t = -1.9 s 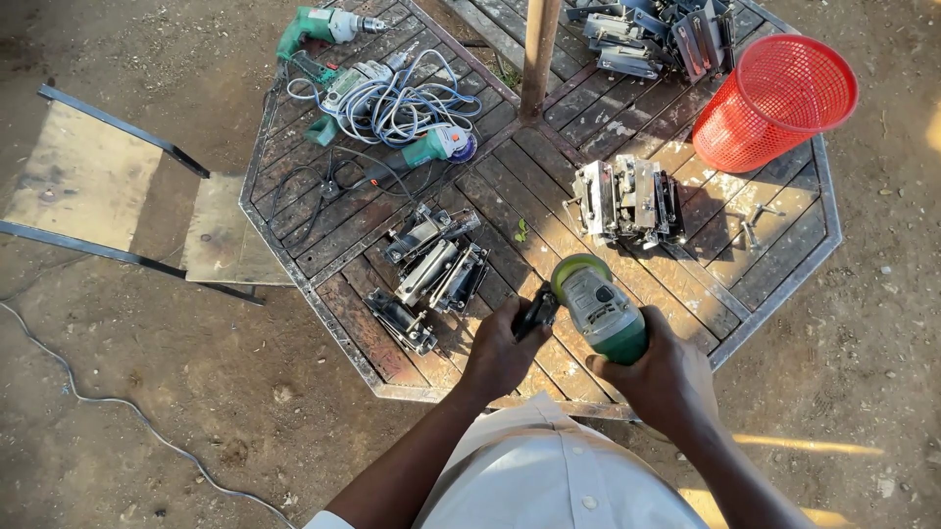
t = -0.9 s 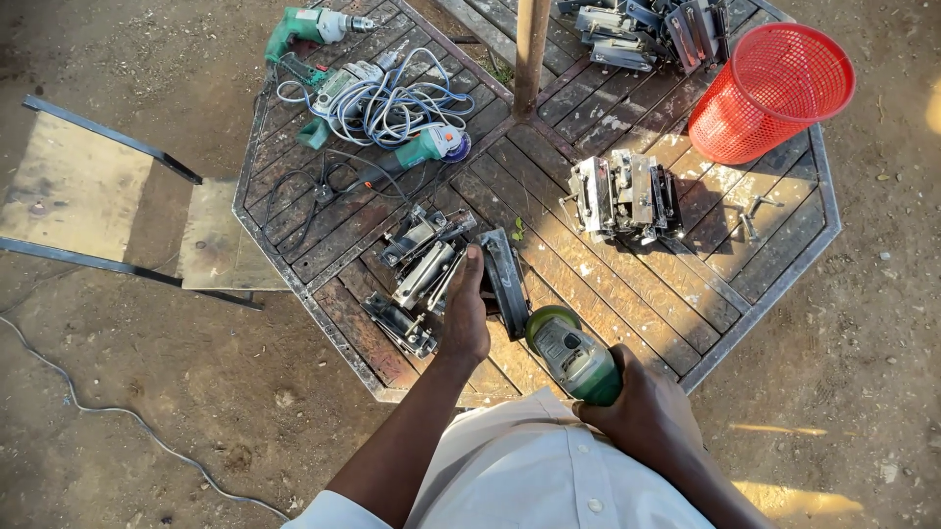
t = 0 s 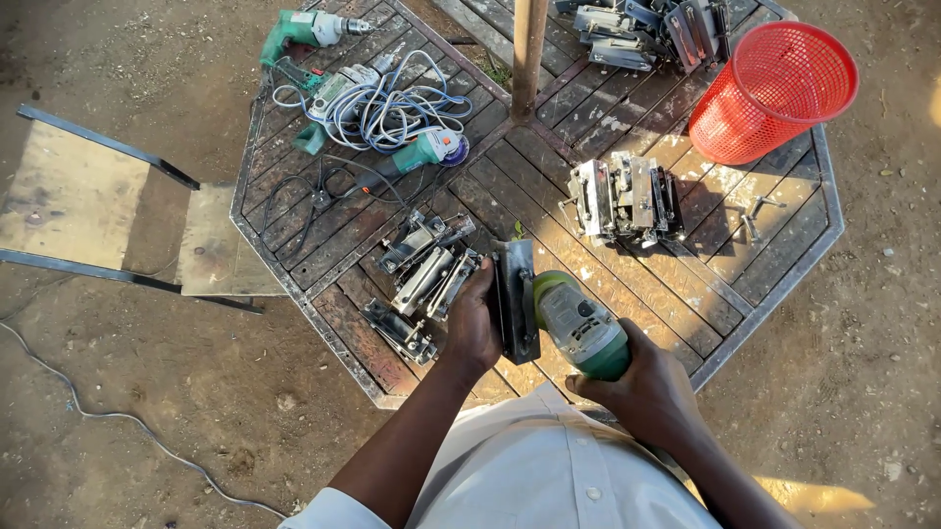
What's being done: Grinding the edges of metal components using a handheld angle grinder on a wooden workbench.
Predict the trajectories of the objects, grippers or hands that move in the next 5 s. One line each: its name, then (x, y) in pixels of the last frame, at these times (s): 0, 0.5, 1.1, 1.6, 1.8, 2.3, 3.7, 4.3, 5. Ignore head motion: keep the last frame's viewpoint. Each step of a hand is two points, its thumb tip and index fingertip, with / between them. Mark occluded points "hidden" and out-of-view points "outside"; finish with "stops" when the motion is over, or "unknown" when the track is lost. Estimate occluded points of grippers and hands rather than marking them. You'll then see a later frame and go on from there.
green angle grinder with yellow disc: (581, 326) (593, 290) (581, 301) (583, 334) (585, 328) (580, 332) (552, 338) (552, 330) (578, 281)
rectangular metal bracket with bolts: (516, 300) (521, 320) (511, 311) (500, 246) (508, 246) (503, 255) (491, 263) (492, 256) (505, 294)
left hand: (487, 262)/(512, 258) (511, 269)/(528, 285) (492, 264)/(527, 275) (457, 242)/(482, 231) (469, 243)/(490, 231) (474, 262)/(473, 263) (458, 273)/(462, 262) (460, 267)/(460, 260) (468, 260)/(484, 254)
right hand: (570, 385)/(601, 357) (581, 347)/(620, 325) (580, 356)/(608, 321) (575, 390)/(573, 350) (571, 385)/(575, 353) (560, 392)/(567, 370) (538, 397)/(541, 371) (536, 391)/(530, 360) (546, 340)/(574, 309)

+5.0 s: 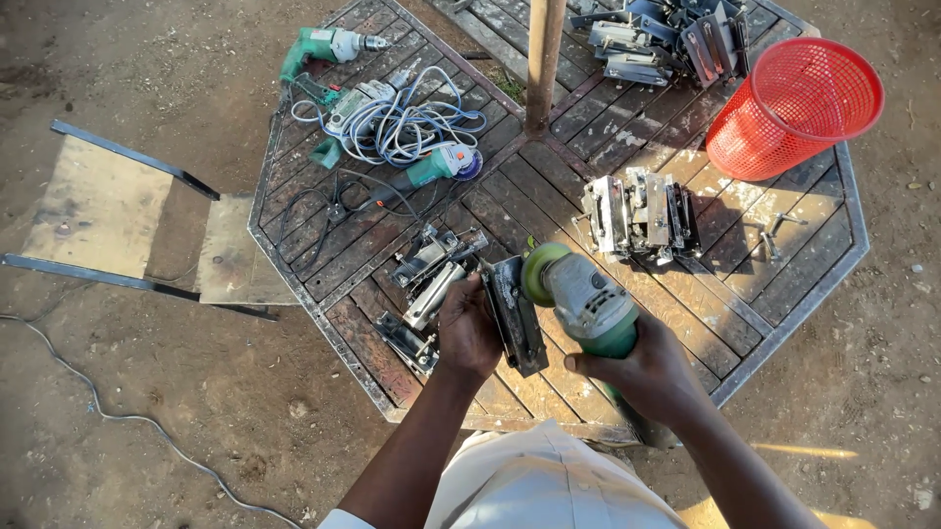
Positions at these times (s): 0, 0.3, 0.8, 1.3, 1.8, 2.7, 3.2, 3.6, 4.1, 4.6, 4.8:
green angle grinder with yellow disc: (588, 304) (584, 298) (585, 305) (575, 354) (575, 366) (580, 353) (581, 333) (572, 358) (572, 342) (578, 338) (586, 356)
rectangular metal bracket with bolts: (515, 314) (517, 326) (520, 327) (510, 306) (495, 287) (498, 289) (510, 298) (491, 278) (501, 255) (504, 255) (494, 252)
left hand: (478, 280)/(494, 274) (488, 285)/(503, 287) (492, 282)/(507, 283) (473, 264)/(505, 267) (452, 257)/(471, 251) (454, 260)/(470, 257) (469, 262)/(489, 260) (445, 256)/(462, 251) (452, 248)/(472, 242) (460, 250)/(471, 253) (439, 243)/(453, 231)
right hand: (556, 364)/(584, 331) (566, 356)/(604, 321) (568, 362)/(608, 331) (578, 409)/(607, 378) (573, 425)/(597, 391) (573, 408)/(601, 382) (572, 388)/(600, 363) (570, 417)/(596, 391) (555, 403)/(556, 367) (564, 401)/(560, 366) (575, 417)/(574, 376)

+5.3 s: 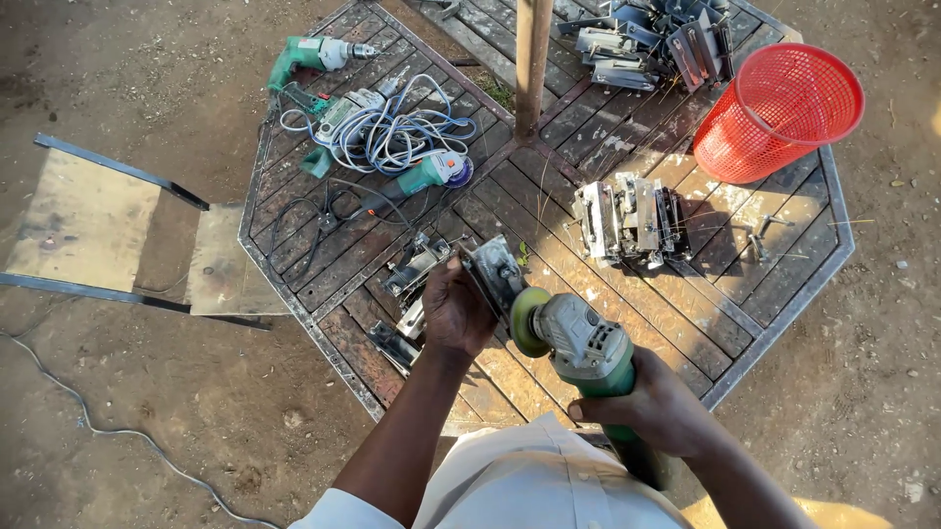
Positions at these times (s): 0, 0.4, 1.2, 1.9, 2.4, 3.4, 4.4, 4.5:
green angle grinder with yellow disc: (588, 350) (585, 371) (569, 360) (571, 393) (570, 386) (573, 371) (573, 391) (573, 390)
rectangular metal bracket with bolts: (500, 281) (485, 294) (504, 314) (490, 300) (500, 304) (506, 324) (508, 294) (502, 287)
left hand: (460, 263)/(468, 259) (442, 270)/(458, 262) (480, 280)/(490, 283) (452, 267)/(470, 265) (467, 267)/(475, 270) (491, 277)/(501, 284) (479, 249)/(508, 253) (470, 243)/(492, 248)
right hand: (571, 413)/(577, 374) (576, 429)/(577, 393) (564, 422)/(577, 387) (574, 458)/(576, 422) (574, 451)/(578, 413) (575, 433)/(578, 384) (578, 450)/(574, 400) (578, 449)/(577, 402)

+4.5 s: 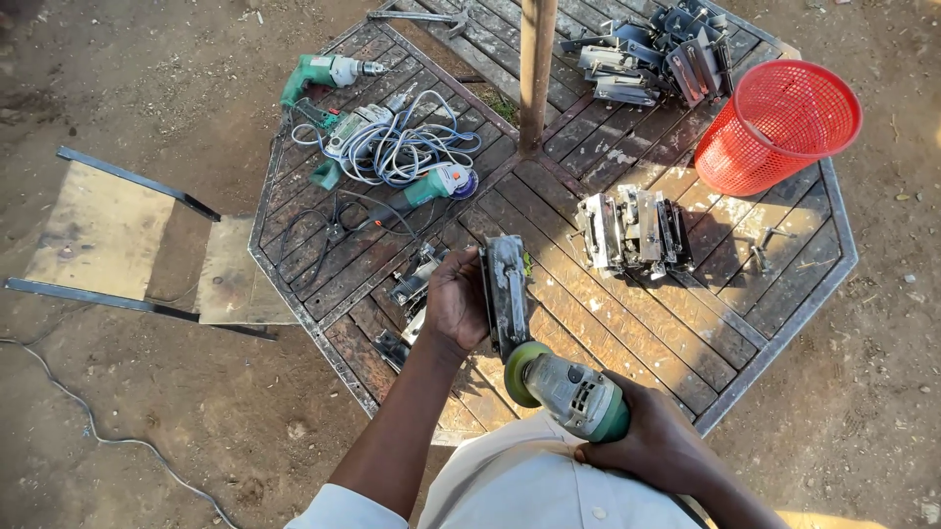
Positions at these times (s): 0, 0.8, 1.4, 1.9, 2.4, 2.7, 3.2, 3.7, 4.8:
right hand: (580, 454)/(579, 407) (578, 447)/(583, 399) (580, 441)/(592, 401) (582, 439)/(590, 395) (578, 439)/(587, 391) (578, 444)/(594, 405) (579, 444)/(592, 399) stops

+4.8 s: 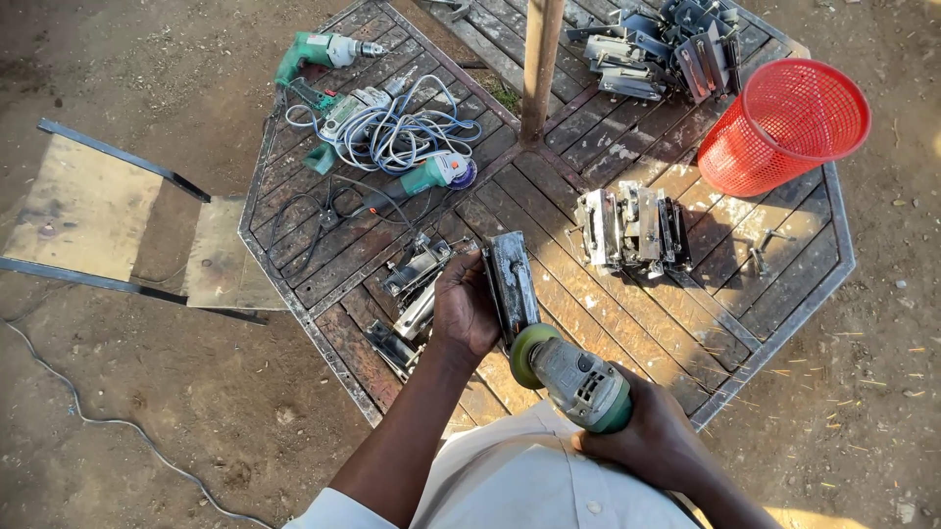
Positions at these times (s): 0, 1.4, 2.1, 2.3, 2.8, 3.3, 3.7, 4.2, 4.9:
green angle grinder with yellow disc: (578, 382) (570, 401) (584, 391) (572, 401) (583, 395) (585, 385) (579, 380) (585, 380) (608, 390)
rectangular metal bracket with bolts: (512, 289) (490, 279) (491, 285) (500, 286) (493, 288) (488, 302) (518, 323) (489, 299) (440, 309)
left hand: (475, 253)/(492, 256) (436, 252)/(452, 245) (437, 264)/(462, 258) (451, 261)/(473, 261) (444, 261)/(467, 261) (461, 276)/(468, 282) (499, 298)/(496, 296) (449, 291)/(447, 283) (419, 329)/(395, 306)
right hand: (581, 442)/(584, 394) (567, 460)/(590, 416) (577, 453)/(601, 415) (568, 462)/(596, 420) (580, 456)/(600, 421) (579, 446)/(614, 418) (574, 437)/(611, 408) (583, 440)/(616, 410) (594, 449)/(636, 425)

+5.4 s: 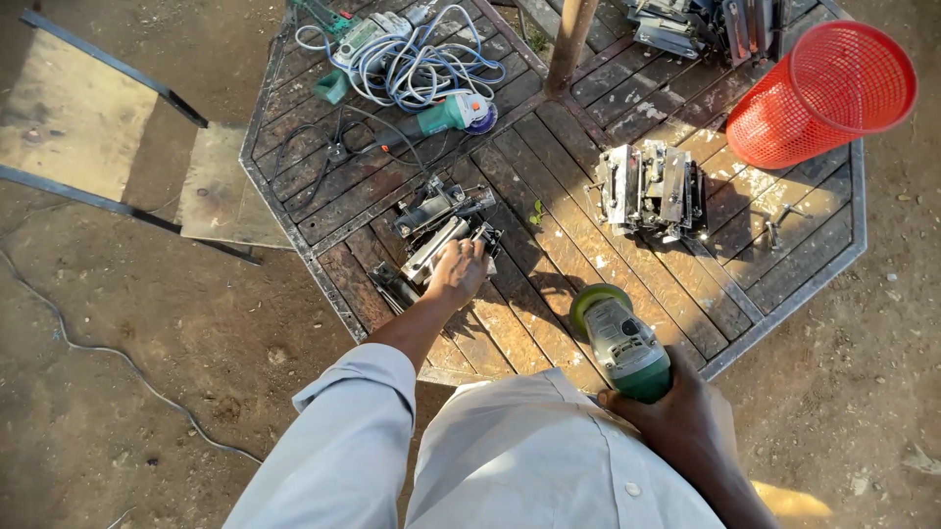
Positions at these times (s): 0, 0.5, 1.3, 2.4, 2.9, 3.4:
green angle grinder with yellow disc: (623, 344) (623, 326) (604, 313) (623, 310) (639, 351) (701, 365)
rectangular metal bracket with bolts: (476, 250) (494, 282) (541, 301) (535, 328) (583, 315) (618, 307)
left hand: (467, 268)/(471, 260) (489, 255)/(492, 259) (521, 258)/(545, 260) (509, 273)/(522, 288) (558, 253)/(552, 252) (601, 257)/(619, 265)
right hand: (599, 398)/(641, 383) (598, 379)/(635, 343) (592, 367)/(627, 349) (624, 368)/(648, 332) (627, 404)/(663, 378) (696, 418)/(717, 359)

